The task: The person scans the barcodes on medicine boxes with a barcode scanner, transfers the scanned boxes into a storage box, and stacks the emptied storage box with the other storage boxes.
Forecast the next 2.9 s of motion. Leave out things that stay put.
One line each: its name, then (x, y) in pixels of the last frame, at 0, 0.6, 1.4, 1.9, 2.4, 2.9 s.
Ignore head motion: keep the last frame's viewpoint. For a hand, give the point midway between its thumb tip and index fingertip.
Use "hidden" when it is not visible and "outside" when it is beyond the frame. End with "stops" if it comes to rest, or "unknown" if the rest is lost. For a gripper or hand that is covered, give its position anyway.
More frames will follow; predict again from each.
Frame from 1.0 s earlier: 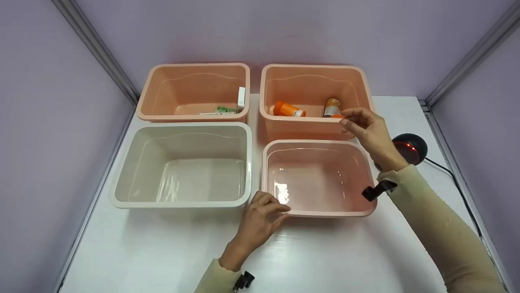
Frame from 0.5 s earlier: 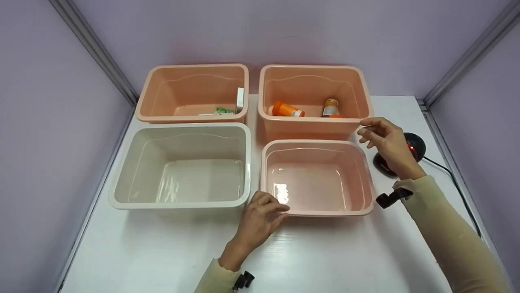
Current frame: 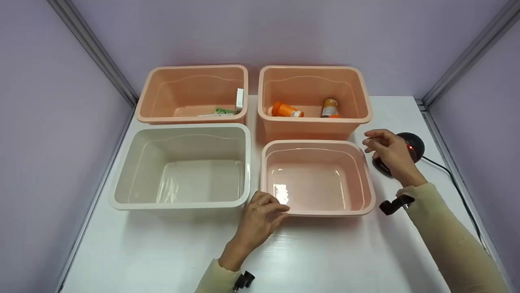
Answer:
light pink plastic storage box: (318, 178) (318, 179) (319, 180) (322, 181) (327, 179) (330, 172)
right hand: (363, 137) (360, 148) (360, 151) (366, 152) (372, 147) (379, 136)

